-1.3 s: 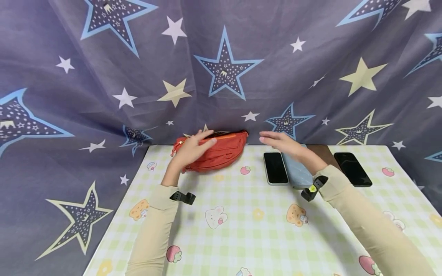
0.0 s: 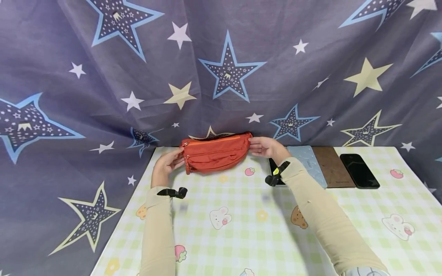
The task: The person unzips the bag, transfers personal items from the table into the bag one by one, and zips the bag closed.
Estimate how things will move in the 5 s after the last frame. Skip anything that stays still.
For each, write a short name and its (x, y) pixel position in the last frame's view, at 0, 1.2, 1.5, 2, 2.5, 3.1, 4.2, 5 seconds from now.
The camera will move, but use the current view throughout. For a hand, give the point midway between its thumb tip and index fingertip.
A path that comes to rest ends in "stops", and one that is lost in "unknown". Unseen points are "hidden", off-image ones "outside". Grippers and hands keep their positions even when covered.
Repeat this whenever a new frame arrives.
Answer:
red-orange waist bag: (216, 153) (220, 151) (228, 148) (234, 152) (234, 161) (235, 158) stops
left hand: (180, 149) (182, 148) (187, 142) (193, 142) (195, 150) (197, 149) (201, 148) (201, 149)
right hand: (242, 141) (245, 140) (256, 137) (264, 147) (264, 156) (265, 152) (269, 145) (204, 143)

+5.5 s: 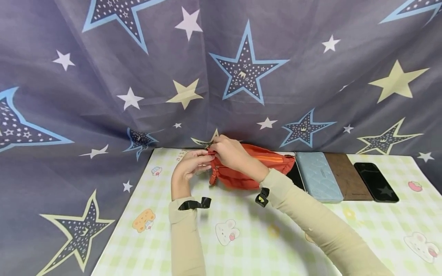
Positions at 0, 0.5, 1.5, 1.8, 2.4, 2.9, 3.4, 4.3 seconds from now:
right hand: (208, 153) (214, 149) (223, 149) (228, 151) (244, 152) (262, 151) (271, 155) (272, 154)

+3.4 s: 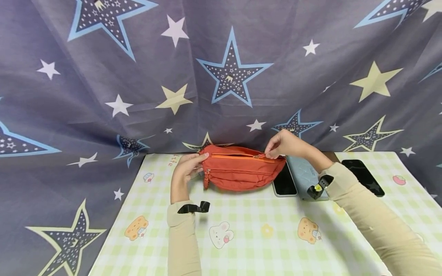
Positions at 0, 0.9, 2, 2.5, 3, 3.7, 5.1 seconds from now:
left hand: (201, 157) (201, 157) (200, 156) (200, 156) (198, 157) (198, 157) (228, 162)
right hand: (261, 156) (262, 155) (275, 156) (280, 156) (281, 158) (277, 160) (236, 156)

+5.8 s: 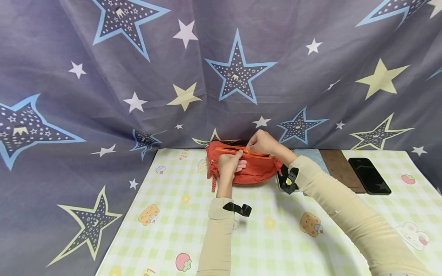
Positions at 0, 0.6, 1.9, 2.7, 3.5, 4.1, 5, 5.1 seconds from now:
red-orange waist bag: (246, 165) (244, 168) (246, 172) (248, 175) (252, 176) stops
left hand: (237, 154) (230, 158) (240, 153) (238, 157) (246, 158) stops
right hand: (243, 149) (238, 151) (255, 169) (260, 169) (262, 171) (261, 169) (289, 146) (294, 144)

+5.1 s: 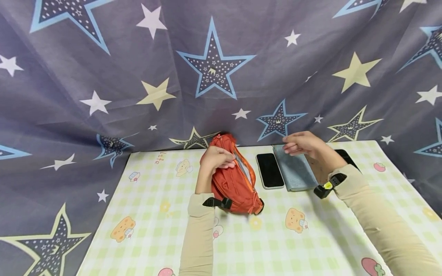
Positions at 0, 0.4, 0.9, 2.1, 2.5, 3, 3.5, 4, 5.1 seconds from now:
right hand: (276, 140) (292, 142) (297, 153) (296, 154) (294, 154) (298, 154) (294, 156) stops

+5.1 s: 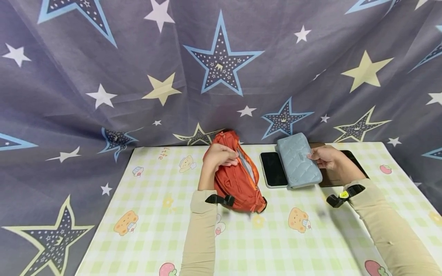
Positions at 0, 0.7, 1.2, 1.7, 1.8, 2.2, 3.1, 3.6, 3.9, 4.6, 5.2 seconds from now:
light blue quilted wallet: (299, 160) (286, 158) (282, 152) (276, 162) (277, 165) (276, 171) (266, 170) (259, 170) (260, 171) (254, 165) (253, 166)
right hand: (298, 155) (287, 153) (281, 147) (274, 152) (273, 154) (271, 159) (254, 155) (249, 159) (257, 164) (250, 155) (249, 156)

